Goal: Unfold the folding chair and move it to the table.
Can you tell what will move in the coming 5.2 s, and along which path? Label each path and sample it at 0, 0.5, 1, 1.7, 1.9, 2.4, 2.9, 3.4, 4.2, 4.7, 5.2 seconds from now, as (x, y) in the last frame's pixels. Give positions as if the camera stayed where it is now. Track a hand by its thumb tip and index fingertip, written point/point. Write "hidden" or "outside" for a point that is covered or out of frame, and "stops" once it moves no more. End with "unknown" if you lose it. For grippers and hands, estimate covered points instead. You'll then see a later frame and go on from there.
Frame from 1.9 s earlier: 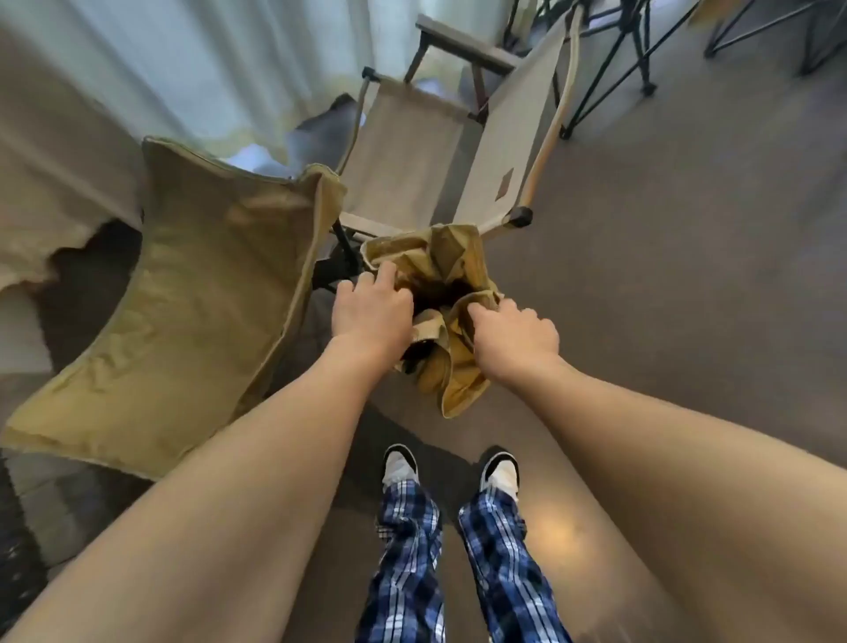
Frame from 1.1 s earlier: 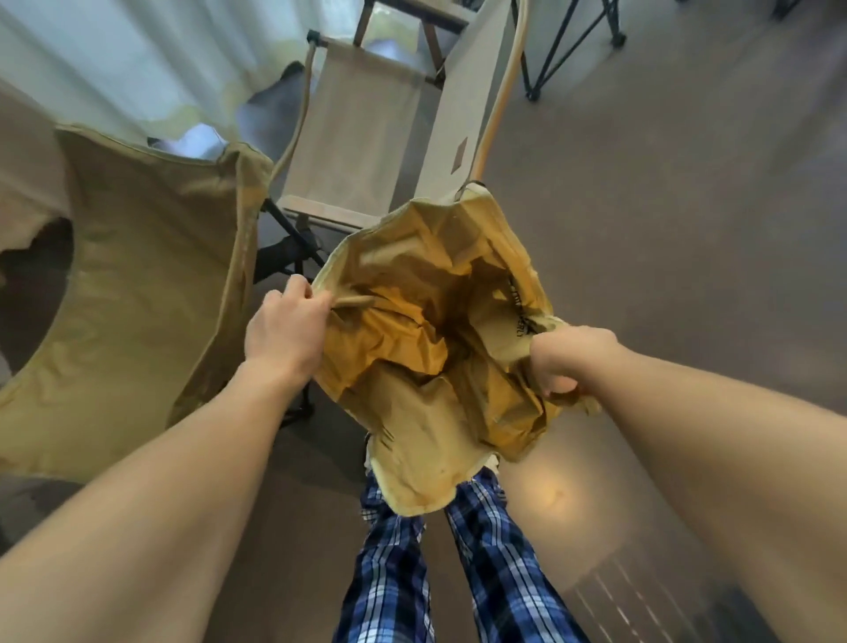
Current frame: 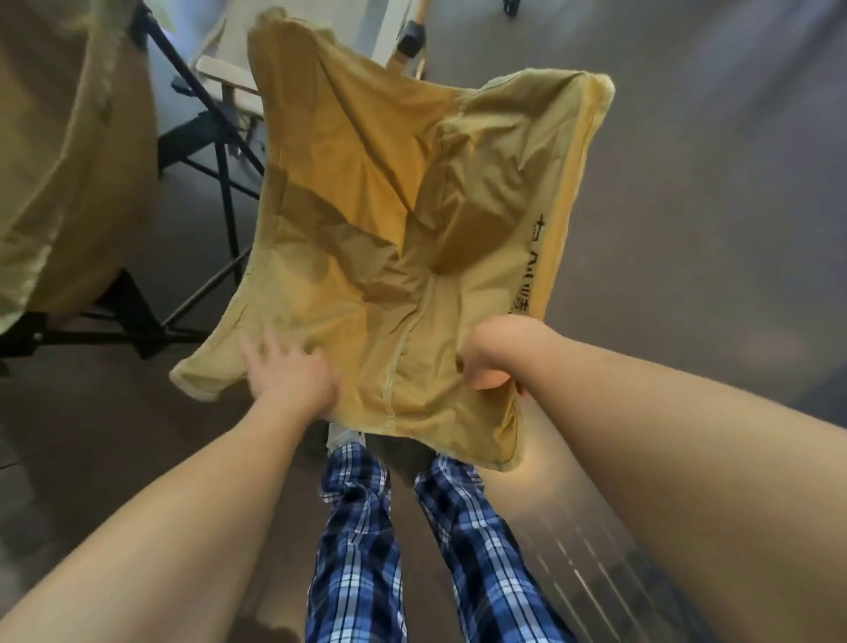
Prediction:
wrinkled mustard camping chair: (410, 259) (413, 327) (459, 359) (599, 377) (718, 434) (759, 632) outside outside outside stops
smooth mustard camping chair: (73, 166) (73, 166) (73, 166) (73, 166) (73, 166) (73, 166) (73, 166) (73, 166) (73, 166) (73, 166) (85, 225)
left hand: (330, 368)/(313, 351) (453, 483)/(376, 453) (372, 484)/(329, 439) (558, 427)/(549, 395) (728, 410)/(715, 406) outside outside outside outside outside (78, 377)/(78, 359)
right hand: (484, 366)/(504, 374) (547, 325)/(558, 300) (577, 424)/(585, 416) (680, 558)/(695, 579) (736, 577)/(739, 619) outside outside outside outside (21, 237)/(4, 221) (83, 175)/(99, 211)

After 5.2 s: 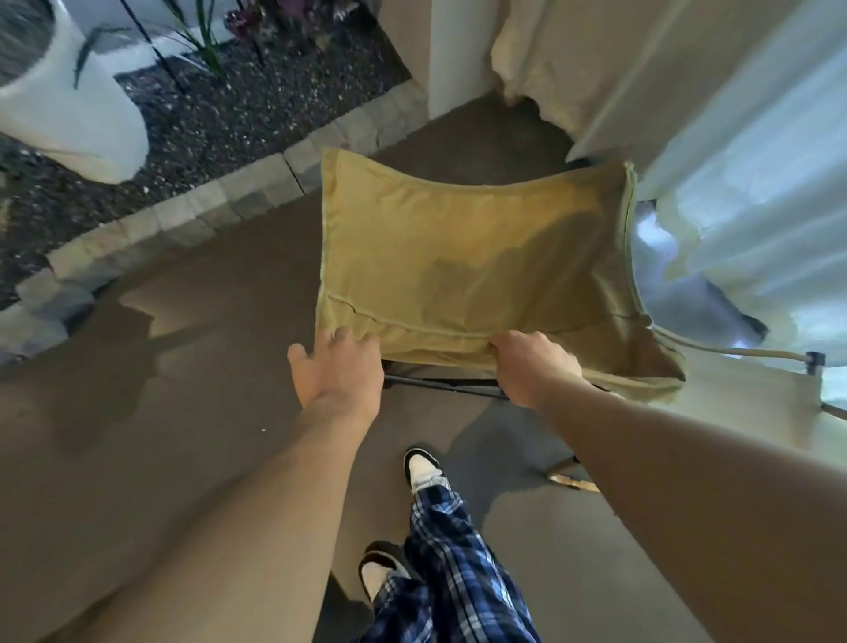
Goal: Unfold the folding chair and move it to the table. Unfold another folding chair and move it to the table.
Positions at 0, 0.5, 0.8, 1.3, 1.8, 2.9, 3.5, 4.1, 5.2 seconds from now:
smooth mustard camping chair: (483, 272) (346, 368) (328, 461) outside outside outside outside outside outside
beige wood-frame folding armchair: (748, 398) (748, 398) (748, 398) (748, 398) (748, 398) (748, 398) (748, 398) (748, 398) (812, 512)
left hand: (357, 366)/(371, 353) outside outside outside outside outside outside outside outside/(846, 628)
right hand: (518, 360)/(492, 354) (434, 526)/(410, 521) outside outside outside outside outside outside outside

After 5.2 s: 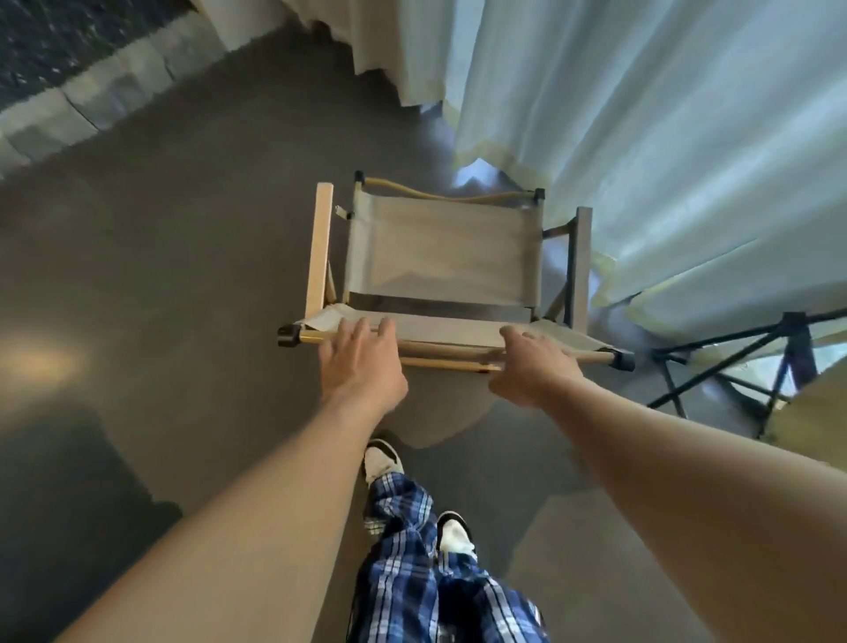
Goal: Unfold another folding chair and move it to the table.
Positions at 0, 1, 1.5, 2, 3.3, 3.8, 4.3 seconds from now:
beige wood-frame folding armchair: (450, 278) (142, 234) outside outside outside outside outside
left hand: (392, 368)/(386, 318) outside outside outside outside outside outside
right hand: (501, 376)/(502, 346) (131, 124)/(160, 140) outside outside outside outside outside

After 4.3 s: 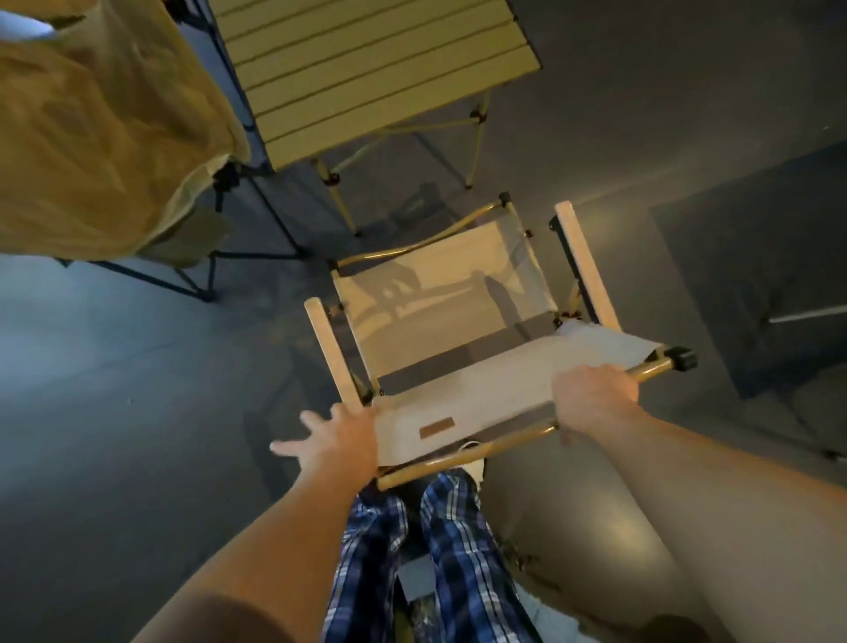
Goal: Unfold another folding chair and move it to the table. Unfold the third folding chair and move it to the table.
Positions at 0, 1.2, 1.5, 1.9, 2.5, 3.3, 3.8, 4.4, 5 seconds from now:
beige wood-frame folding armchair: (463, 331) (465, 316) (457, 300) (457, 291) (273, 322) hidden hidden hidden hidden
left hand: (373, 454)/(368, 417) (406, 434)/(406, 440) (387, 396)/(385, 403) (385, 395)/(381, 398) (38, 184)/(85, 190) unknown
right hand: (571, 425)/(568, 404) (583, 394)/(587, 382) (561, 362)/(564, 356) (553, 362)/(548, 352) (49, 132)/(84, 136) unknown

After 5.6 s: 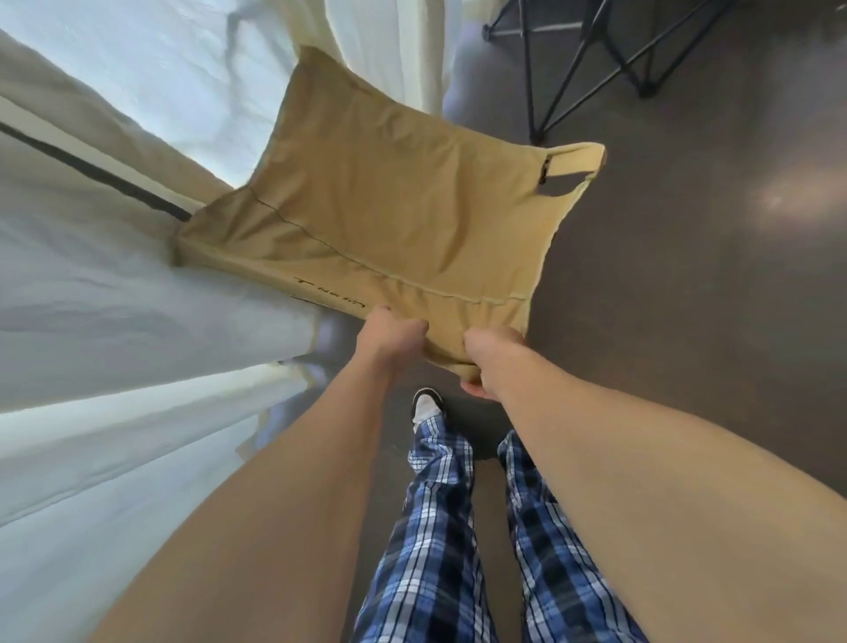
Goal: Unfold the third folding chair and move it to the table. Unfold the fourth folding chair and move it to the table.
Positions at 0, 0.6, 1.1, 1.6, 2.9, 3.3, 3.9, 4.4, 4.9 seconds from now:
tan camping chair with torn corner: (397, 212) (550, 200) outside outside outside outside outside stops
left hand: (429, 320)/(409, 315) (744, 229)/(723, 248) unknown
right hand: (471, 347)/(474, 347) (819, 253)/(799, 254) unknown

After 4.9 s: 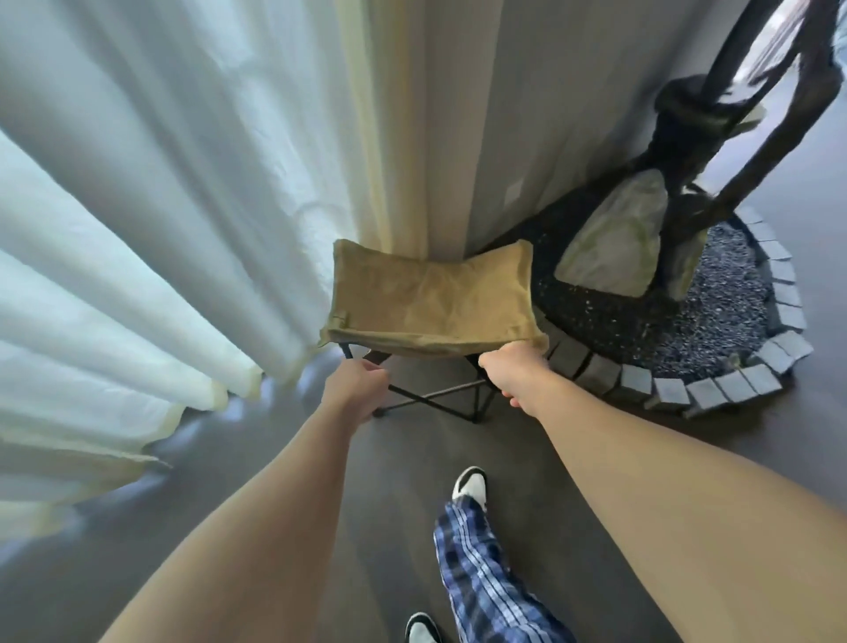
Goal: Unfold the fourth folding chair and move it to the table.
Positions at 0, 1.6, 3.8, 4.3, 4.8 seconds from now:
tan camping chair: (433, 302) (523, 351) hidden outside outside
left hand: (376, 378)/(389, 382) (446, 293)/(438, 298) unknown
right hand: (485, 359)/(491, 364) (607, 394)/(620, 395) unknown

